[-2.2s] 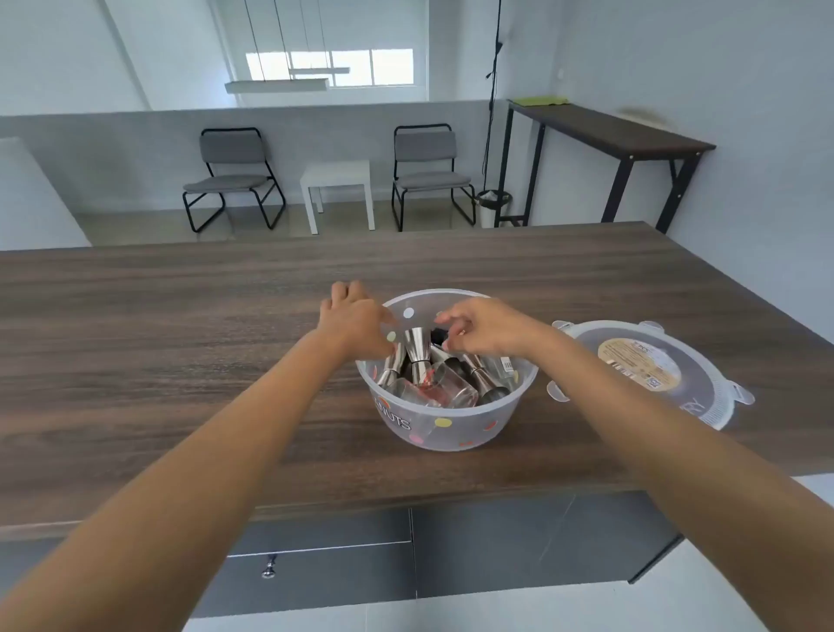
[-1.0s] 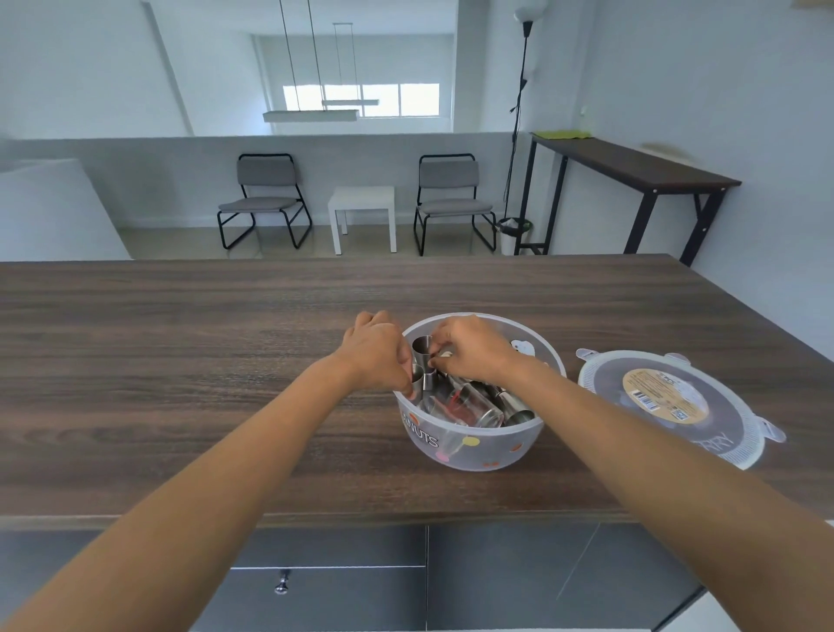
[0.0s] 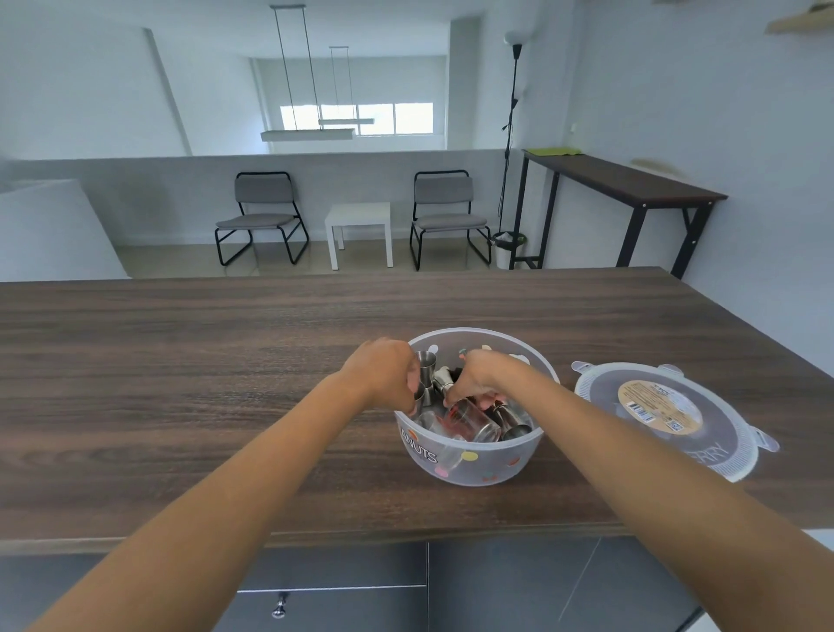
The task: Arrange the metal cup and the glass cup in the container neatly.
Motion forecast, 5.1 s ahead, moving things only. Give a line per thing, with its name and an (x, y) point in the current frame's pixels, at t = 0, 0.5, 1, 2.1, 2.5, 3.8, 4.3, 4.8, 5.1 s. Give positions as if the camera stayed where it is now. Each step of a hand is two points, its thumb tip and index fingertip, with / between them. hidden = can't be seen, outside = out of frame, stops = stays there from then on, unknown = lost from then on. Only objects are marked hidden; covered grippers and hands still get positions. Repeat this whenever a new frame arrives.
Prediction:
steel jigger cup: (444, 382) (446, 380) (445, 368) (463, 372) (463, 372) (463, 372) (463, 372) (463, 372) hidden
steel jigger cup: (508, 421) (508, 421) (508, 421) (505, 400) (456, 359) (461, 380) stops
clear dropper bottle with black cap: hidden hidden hidden (526, 394) (526, 394) (513, 414) (518, 407) (529, 389) (538, 389)
left hand: (408, 399)/(411, 389) (408, 385)/(411, 368) (415, 385)/(406, 368) (490, 383)/(503, 388) (433, 333)/(446, 334) (413, 370)/(393, 364) (400, 380)/(393, 375) (481, 363)/(482, 345) (479, 375)/(482, 363)
right hand: (443, 401)/(473, 386) (455, 370)/(461, 356) (453, 369)/(458, 351) (546, 388)/(529, 375) (529, 343)/(528, 326) (504, 398)/(503, 372) (503, 394)/(514, 389) (524, 386)/(516, 367) (539, 383)/(524, 370)

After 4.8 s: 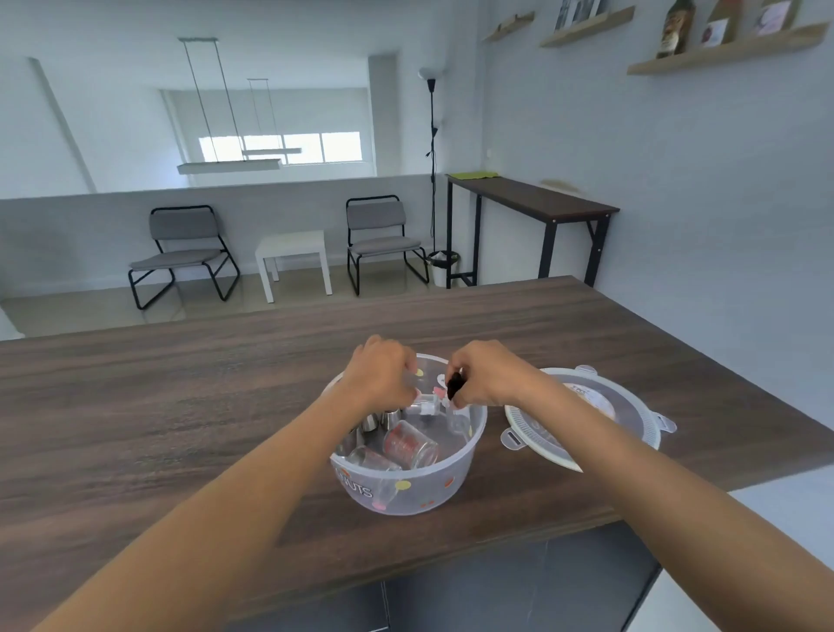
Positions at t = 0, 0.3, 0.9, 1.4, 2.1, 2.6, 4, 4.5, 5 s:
steel jigger cup: (392, 418) (392, 418) (392, 418) (392, 418) (392, 418) (393, 399) (394, 380) stops
shot glass with red markings: (410, 446) (410, 446) (410, 446) (410, 446) (410, 446) (410, 446) (410, 446) (410, 446) (435, 422)
shot glass with red markings: (374, 461) (374, 461) (374, 461) (374, 461) (374, 461) (374, 461) (385, 459) (389, 454) (388, 433)
clear dropper bottle with black cap: (457, 408) (467, 407) (473, 405) (468, 404) (463, 411) (443, 397) (431, 402) (439, 383) (439, 383)
clear dropper bottle with black cap: (425, 404) (435, 402) (445, 386) (443, 384) (421, 393) (424, 391) (413, 393) (418, 380) (418, 380)
left hand: (413, 387)/(414, 369) (415, 398)/(416, 387) (428, 378)/(432, 364) (437, 392)/(436, 356) (422, 393)/(426, 349) (388, 386)/(391, 385) (367, 441)/(375, 420) (370, 450)/(380, 422) (386, 442)/(383, 404)
right hand: (455, 405)/(446, 387) (468, 401)/(453, 390) (474, 399)/(466, 385) (466, 395)/(465, 390) (463, 392)/(465, 394) (444, 381)/(442, 376) (410, 363)/(407, 360) (419, 358)/(414, 347) (420, 435)/(422, 396)

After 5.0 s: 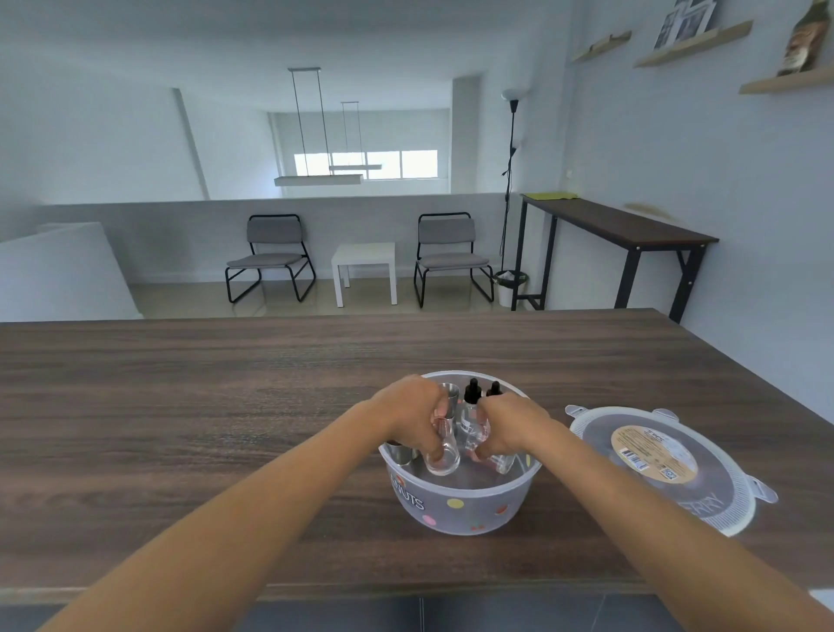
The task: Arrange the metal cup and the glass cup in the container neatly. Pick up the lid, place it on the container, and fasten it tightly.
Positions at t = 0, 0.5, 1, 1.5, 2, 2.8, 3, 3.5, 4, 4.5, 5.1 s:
clear polka-dot plastic container: (461, 457) (461, 457) (458, 456) (450, 455) stops
round clip-on lid with orange label: (662, 464) (662, 464) (662, 464) (662, 464) (662, 464) (662, 464) (654, 466) (668, 438) (518, 370) (449, 409) (444, 418)
shot glass with red markings: (490, 446) (491, 443) (470, 433) (464, 438) (457, 429) (456, 425) (456, 425) (456, 425) hidden hidden hidden
shot glass with red markings: (442, 450) (440, 444) (429, 435) (429, 435) (429, 435) (429, 435) (429, 435) (429, 435) hidden hidden hidden
left hand: (439, 459)/(439, 420) (446, 446)/(442, 412) (365, 414)/(381, 419) (369, 401)/(389, 400) (372, 392)/(387, 389) (601, 401)/(593, 413) (614, 441)/(604, 440) (634, 399)/(620, 405) (485, 331)/(465, 341) (416, 381)/(395, 387) (414, 420)/(378, 407)
right hand: (473, 456)/(479, 418) (480, 450)/(485, 419) (464, 441)/(478, 421) (490, 423)/(480, 433) (472, 419)/(463, 419) (668, 458)/(691, 437) (710, 489)/(743, 488) (746, 458)/(746, 448) (598, 368)/(599, 349) (526, 413)/(523, 379) (523, 422)/(520, 391)

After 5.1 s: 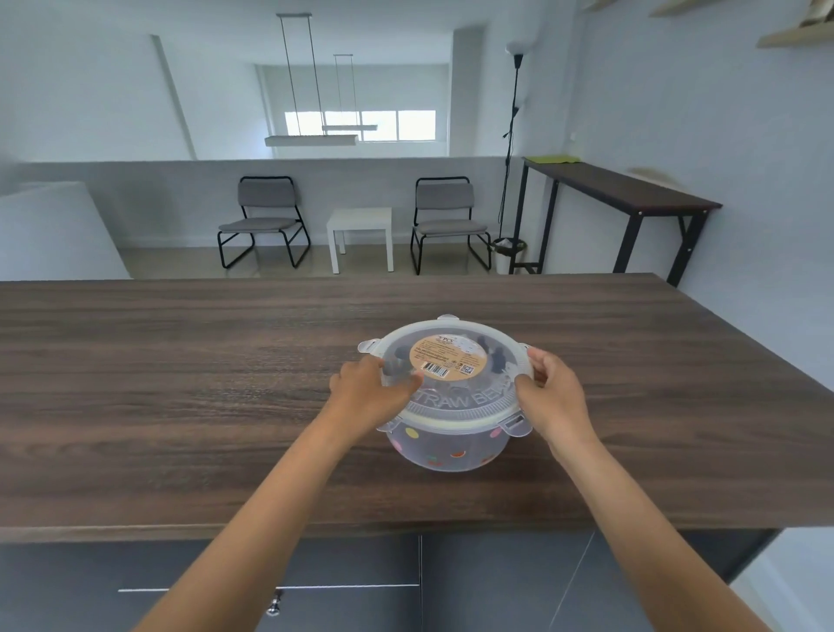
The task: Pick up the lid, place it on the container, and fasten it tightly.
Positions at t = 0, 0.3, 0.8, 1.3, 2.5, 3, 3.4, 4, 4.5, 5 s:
left hand: (418, 373)/(382, 361) (441, 351)/(423, 328) (450, 363)/(445, 337) (450, 365)/(448, 339) (451, 363)/(448, 338) (396, 348)/(389, 350) (394, 347)/(392, 350) (389, 408)/(393, 381) (393, 403)/(393, 378) (416, 414)/(422, 374)
right hand: (524, 375)/(522, 347) (510, 378)/(518, 353) (505, 418)/(496, 374) (499, 419)/(502, 385) (482, 400)/(499, 336) (454, 394)/(435, 364) (452, 392)/(433, 364) (454, 395)/(433, 364) (453, 396)/(433, 366) (457, 343)/(446, 326)

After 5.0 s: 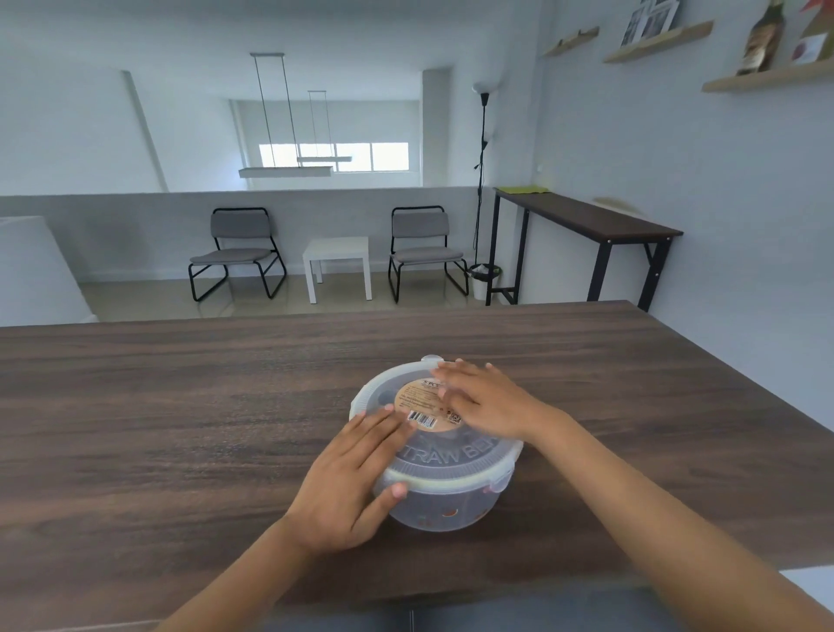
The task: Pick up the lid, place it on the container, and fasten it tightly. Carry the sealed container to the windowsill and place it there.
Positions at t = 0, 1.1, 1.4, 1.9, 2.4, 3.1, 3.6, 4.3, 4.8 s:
clear polka-dot plastic container: (438, 456) (438, 456) (438, 456) (444, 457) (349, 513) hidden hidden hidden hidden
round clip-on lid with orange label: (437, 422) (433, 420) (429, 419) (438, 417) (334, 464) hidden hidden hidden hidden
left hand: (403, 474)/(407, 425) (413, 466)/(399, 428) (388, 422)/(381, 406) (383, 427)/(383, 438) (245, 518)/(246, 526) unknown
right hand: (442, 388)/(429, 369) (432, 392)/(433, 367) (471, 416)/(511, 371) (482, 435)/(488, 428) (381, 471)/(382, 455) unknown

